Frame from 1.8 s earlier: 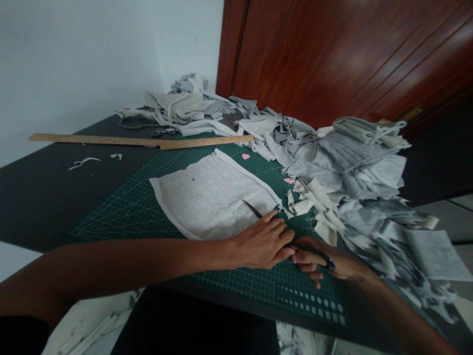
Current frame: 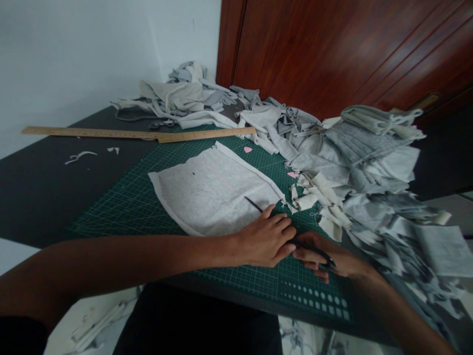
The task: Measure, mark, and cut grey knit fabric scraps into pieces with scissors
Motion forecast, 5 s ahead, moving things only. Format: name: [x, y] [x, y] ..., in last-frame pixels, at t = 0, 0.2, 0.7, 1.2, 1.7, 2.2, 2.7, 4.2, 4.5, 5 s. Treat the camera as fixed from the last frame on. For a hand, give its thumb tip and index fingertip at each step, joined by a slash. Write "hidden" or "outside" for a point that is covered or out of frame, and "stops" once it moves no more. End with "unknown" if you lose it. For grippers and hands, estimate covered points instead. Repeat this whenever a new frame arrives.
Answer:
black tailor's scissors: [291, 241] [291, 241] [290, 242] [291, 243] [284, 233] [283, 234] [285, 234] [281, 228] stops
light grey knit fabric panel: [216, 194] [215, 195] [215, 194] [215, 195] [213, 196] [218, 203] [218, 208] [226, 216] stops
left hand: [295, 248]/[291, 235] [294, 249]/[290, 236] [295, 250]/[289, 235] [295, 252]/[297, 231] [267, 242]/[249, 228] [253, 252]/[252, 246] [271, 261]/[266, 256] [245, 200]/[260, 209] stops
right hand: [286, 259]/[299, 260] [285, 260]/[297, 260] [286, 263]/[297, 261] [298, 257]/[297, 259] [312, 255]/[299, 261] [306, 252]/[296, 260] [312, 247]/[297, 260] [297, 247]/[298, 254] [311, 245]/[291, 249] [290, 235]/[287, 231]

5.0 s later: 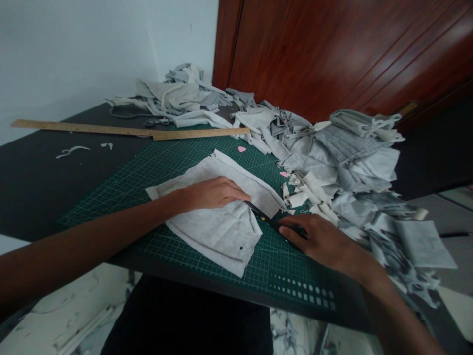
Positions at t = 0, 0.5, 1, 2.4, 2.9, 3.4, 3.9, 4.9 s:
left hand: [238, 195]/[253, 203] [240, 194]/[247, 199] [238, 194]/[241, 198] [238, 195]/[240, 199] [239, 195]/[240, 198] [239, 194]/[240, 199] [238, 194]/[240, 199] [233, 187]/[233, 189]

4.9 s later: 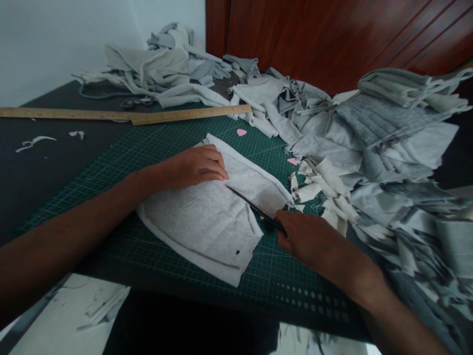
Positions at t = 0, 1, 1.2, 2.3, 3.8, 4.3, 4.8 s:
left hand: [226, 181]/[227, 183] [229, 191]/[229, 195] [230, 192]/[229, 195] [236, 192]/[233, 195] stops
right hand: [282, 230]/[279, 232] [284, 229]/[277, 230] [284, 230]/[277, 231] [293, 236]/[282, 232] [291, 240]/[292, 243] [292, 237]/[289, 235] [289, 238]/[288, 240]

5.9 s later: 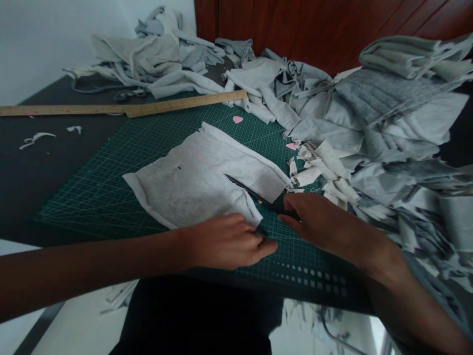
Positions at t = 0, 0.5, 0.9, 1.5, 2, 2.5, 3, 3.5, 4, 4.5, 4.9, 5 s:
black tailor's scissors: [262, 201] [261, 203] [260, 201] [266, 200] [262, 201] [254, 196] [247, 191] [244, 190] stops
left hand: [256, 244]/[265, 245] [279, 238]/[278, 239] [280, 238]/[275, 241] [285, 244]/[278, 253] [281, 241]/[277, 242] [273, 256]/[281, 253] [276, 276]/[279, 274] [276, 275]/[279, 275] [277, 275]/[278, 275] stops
right hand: [282, 216]/[290, 219] [278, 214]/[285, 219] [276, 213]/[282, 214] [287, 210]/[296, 218] [283, 210]/[279, 209] [274, 205]/[271, 205] [266, 200]/[264, 198] [262, 198]/[260, 196] stops

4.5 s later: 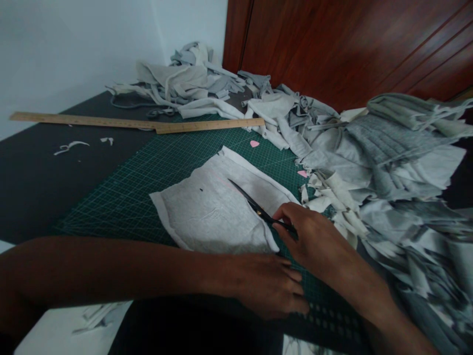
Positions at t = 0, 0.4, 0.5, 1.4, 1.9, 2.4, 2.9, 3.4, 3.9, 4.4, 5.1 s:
left hand: [289, 312]/[286, 313] [290, 313]/[290, 311] [291, 312]/[289, 312] [291, 312]/[289, 311] [290, 313]/[289, 311] [291, 312]/[291, 310] [290, 311]/[290, 311] [290, 311]/[290, 310] [292, 311]/[290, 310] [297, 282]/[306, 273] [283, 273]/[287, 264]

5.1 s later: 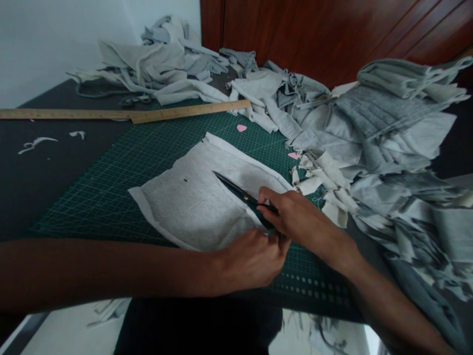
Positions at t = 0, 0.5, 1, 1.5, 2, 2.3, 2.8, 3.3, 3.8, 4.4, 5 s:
black tailor's scissors: [248, 198] [250, 196] [246, 195] [238, 189] [231, 186] stops
left hand: [275, 254]/[278, 245] [280, 259]/[286, 233] [278, 262]/[280, 255] [280, 267]/[278, 263] [281, 267]/[280, 262] [283, 268]/[283, 260] [283, 268]/[284, 259] [283, 268]/[284, 259] [282, 264]/[286, 257] [264, 253]/[265, 245] [266, 240]/[268, 233]
right hand: [262, 209]/[258, 207] [267, 206]/[266, 208] [263, 206]/[261, 207] [252, 197]/[252, 200] [245, 194]/[245, 196] [244, 194]/[243, 193] [244, 194]/[241, 193] [242, 194]/[239, 195] stops

